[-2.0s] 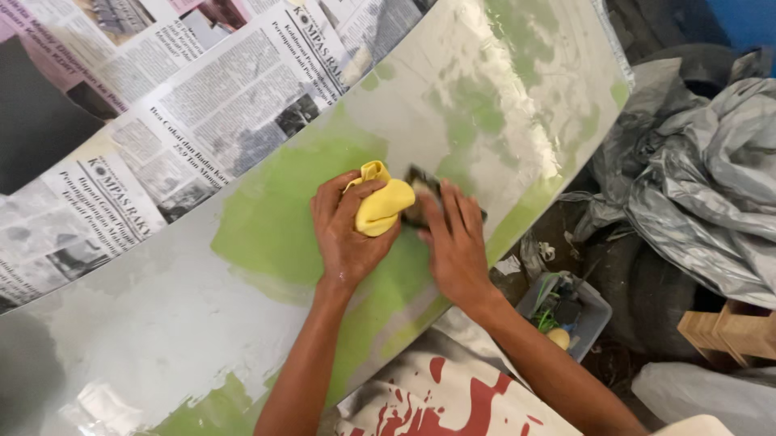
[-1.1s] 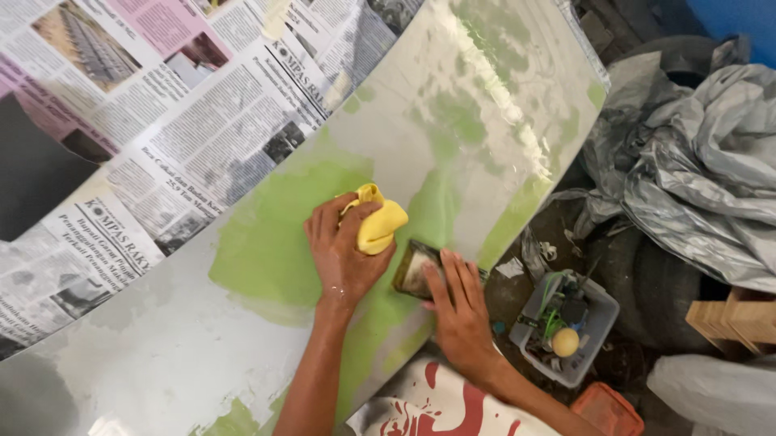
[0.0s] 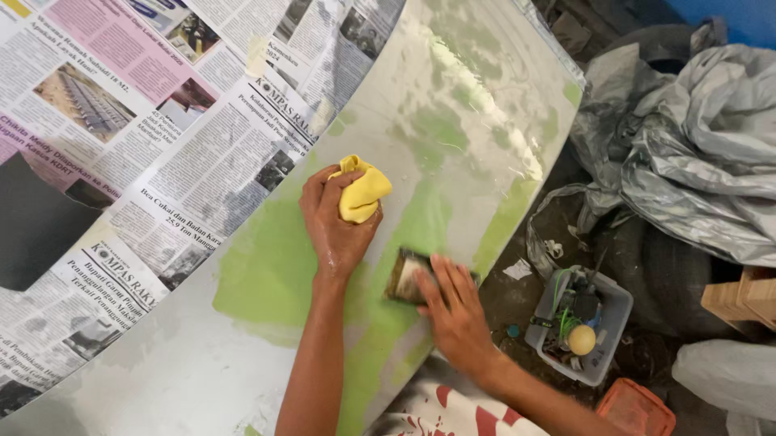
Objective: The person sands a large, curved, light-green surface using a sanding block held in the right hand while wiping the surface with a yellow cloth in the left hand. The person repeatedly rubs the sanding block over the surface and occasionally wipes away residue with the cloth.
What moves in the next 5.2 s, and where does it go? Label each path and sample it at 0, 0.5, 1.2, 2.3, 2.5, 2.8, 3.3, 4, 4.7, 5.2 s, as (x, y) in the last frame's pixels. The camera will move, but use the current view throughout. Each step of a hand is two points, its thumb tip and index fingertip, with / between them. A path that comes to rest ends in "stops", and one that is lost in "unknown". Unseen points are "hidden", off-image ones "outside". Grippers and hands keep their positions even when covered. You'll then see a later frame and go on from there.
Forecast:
yellow cloth: (363, 190) (363, 192) (363, 191) (360, 183) (365, 187) (351, 184) (354, 186) (336, 178) (352, 185) (355, 183)
dark sanding block: (423, 279) (423, 207) (432, 193) (415, 198) (412, 271) (420, 280) (425, 285) (399, 204) (421, 259) (414, 204)
left hand: (376, 204)/(358, 176) (375, 209)/(359, 177) (373, 205)/(361, 176) (376, 196)/(356, 168) (377, 198)/(358, 170) (371, 191)/(346, 167) (372, 189)/(347, 168) (360, 180)/(331, 161) (374, 188)/(349, 168) (376, 188)/(349, 165)
right hand: (418, 296)/(417, 260) (423, 247)/(426, 211) (434, 230)/(433, 195) (408, 229)/(406, 197) (411, 294)/(402, 259) (421, 301)/(415, 265) (423, 311)/(418, 274) (409, 244)/(398, 211) (422, 285)/(415, 251) (412, 231)/(408, 202)

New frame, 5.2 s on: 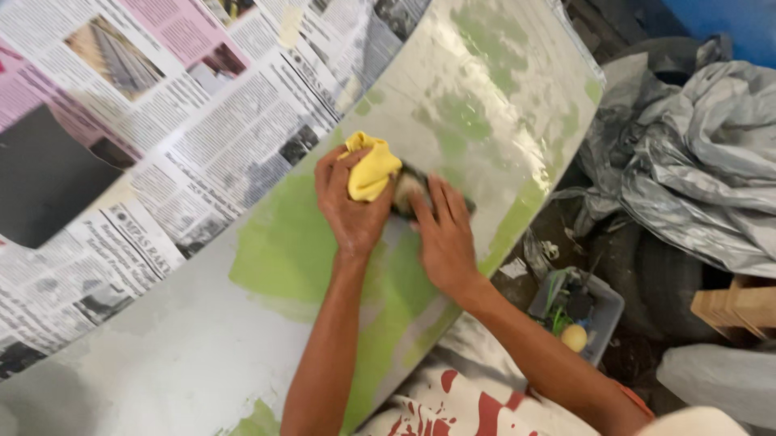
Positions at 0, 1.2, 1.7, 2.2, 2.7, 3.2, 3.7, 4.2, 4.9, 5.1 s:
yellow cloth: (371, 167) (379, 175) (345, 173) (320, 201) (253, 284) (259, 313) (259, 313) (259, 313) (305, 274) (354, 239)
dark sanding block: (423, 196) (416, 169) (411, 153) (399, 209) (379, 266) (375, 291) (334, 224) (313, 222) (356, 233) (363, 217)
left hand: (390, 175)/(365, 150) (390, 186)/(372, 157) (359, 190)/(341, 160) (334, 213)/(306, 185) (276, 277)/(231, 276) (461, 335)/(426, 291) (392, 249)/(382, 238) (333, 271)/(279, 223) (324, 255)/(301, 243) (367, 229)/(344, 205)
right hand: (419, 223)/(417, 193) (404, 196)/(405, 164) (414, 194)/(411, 160) (401, 238)/(392, 200) (378, 282)/(360, 249) (388, 339)/(371, 283) (348, 267)/(337, 242) (316, 257)/(289, 223) (319, 277)/(305, 246) (311, 262)/(304, 220)

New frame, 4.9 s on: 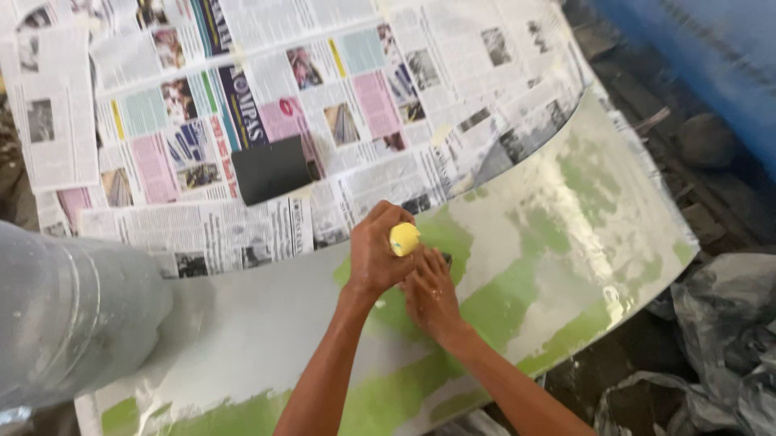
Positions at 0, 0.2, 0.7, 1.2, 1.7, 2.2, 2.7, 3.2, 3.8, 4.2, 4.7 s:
yellow cloth: (404, 239) (437, 224) (327, 242) (315, 250) stops
dark sanding block: (439, 262) (448, 248) (422, 224) (418, 241) (419, 259) (420, 295) (413, 285) (410, 268) (404, 225) (417, 230) (434, 220)
left hand: (417, 243)/(408, 226) (448, 234)/(441, 211) (339, 257)/(331, 226) (415, 272)/(412, 225) (405, 281)/(406, 249) (413, 317)/(411, 287) (399, 298)/(400, 269) (400, 290)/(403, 259) (389, 252)/(392, 219) (406, 251)/(407, 225) (422, 240)/(424, 215)
right hand: (402, 281)/(403, 254) (404, 260)/(411, 234) (418, 244)/(418, 219) (424, 264)/(422, 226) (439, 272)/(420, 242) (440, 304)/(419, 277) (426, 285)/(405, 259) (427, 279)/(408, 252) (415, 239)/(403, 210) (432, 241)/(417, 216) (455, 239)/(438, 209)

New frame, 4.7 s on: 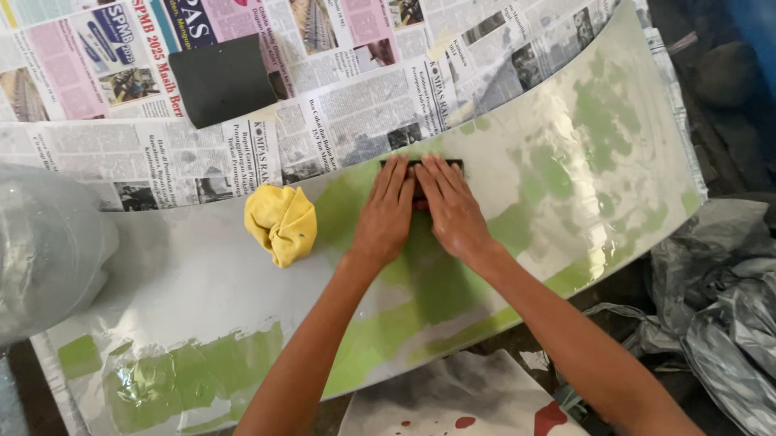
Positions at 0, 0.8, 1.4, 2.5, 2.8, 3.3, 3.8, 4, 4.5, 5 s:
dark sanding block: (420, 184) (442, 215) (445, 177) (444, 218) (446, 254) (448, 270) (443, 236) (443, 202) (448, 239) (456, 281)
left hand: (405, 207)/(408, 178) (428, 232)/(434, 202) (431, 199)/(435, 165) (432, 240)/(436, 208) (431, 268)/(436, 234) (431, 273)/(438, 238) (432, 254)/(436, 222) (427, 224)/(432, 189) (432, 262)/(438, 226) (439, 284)/(445, 251)
right hand: (442, 208)/(424, 172) (457, 231)/(446, 198) (468, 205)/(452, 163) (462, 240)/(450, 204) (460, 264)/(450, 230) (460, 268)/(450, 236) (459, 254)/(450, 219) (460, 221)/(449, 188) (469, 258)/(456, 225) (467, 282)/(458, 248)

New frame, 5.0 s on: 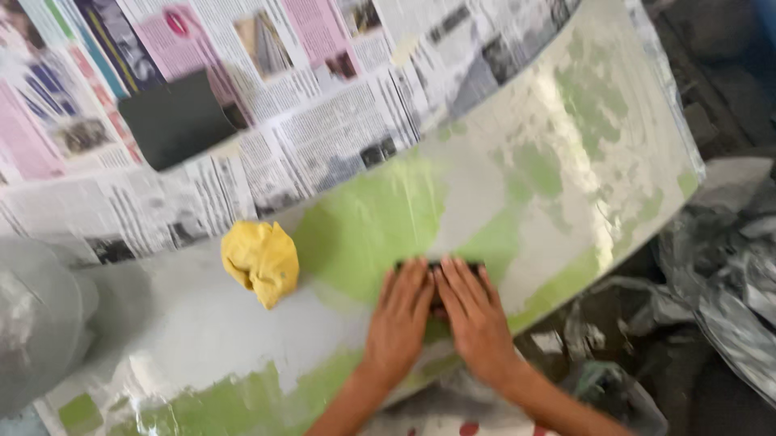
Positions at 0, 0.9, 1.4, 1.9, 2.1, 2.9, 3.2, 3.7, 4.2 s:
yellow cloth: (261, 259) (261, 259) (261, 259) (261, 259) (261, 259) (319, 248) (421, 206) (419, 199) (324, 221)
dark sanding block: (436, 288) (436, 281) (430, 274) (416, 180) (419, 207) (419, 217) (427, 211) (440, 201) (413, 265)
left hand: (421, 292)/(424, 258) (422, 287)/(425, 254) (418, 288)/(421, 253) (401, 201)/(408, 165) (396, 226)/(407, 180) (331, 239)/(317, 230) (431, 199)/(414, 183) (429, 200)/(415, 173) (355, 218)/(335, 199)
right hand: (449, 288)/(436, 254) (446, 286)/(435, 251) (447, 287)/(432, 254) (419, 208)/(419, 168) (421, 234)/(422, 194) (397, 237)/(408, 203) (390, 223)/(393, 193) (390, 226)/(394, 205) (398, 287)/(395, 255)

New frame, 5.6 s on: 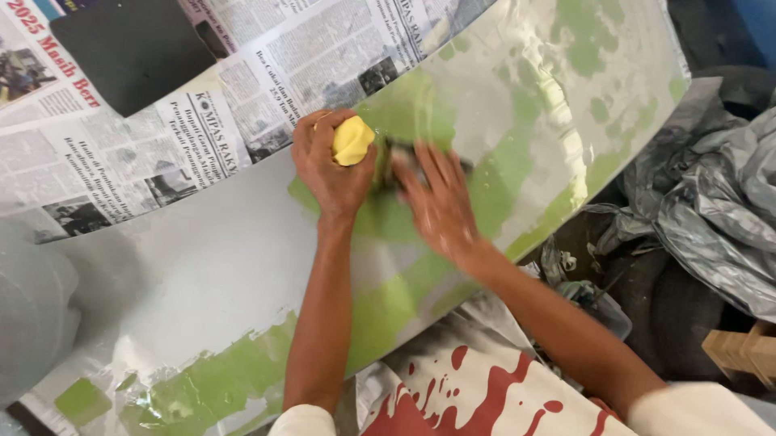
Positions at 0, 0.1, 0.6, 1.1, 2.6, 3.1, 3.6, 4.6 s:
yellow cloth: (352, 140) (350, 141) (348, 140) (349, 130) (362, 143) (358, 140) (359, 133) (367, 136)
dark sanding block: (420, 168) (411, 132) (422, 158) (427, 197) (437, 116) (441, 136) (430, 182) (445, 163)
right hand: (407, 193)/(399, 159) (405, 159)/(395, 121) (410, 182)/(406, 146) (417, 214)/(414, 178) (430, 149)/(426, 114) (426, 160)/(428, 123) (417, 205)/(418, 170) (428, 188)/(429, 154)

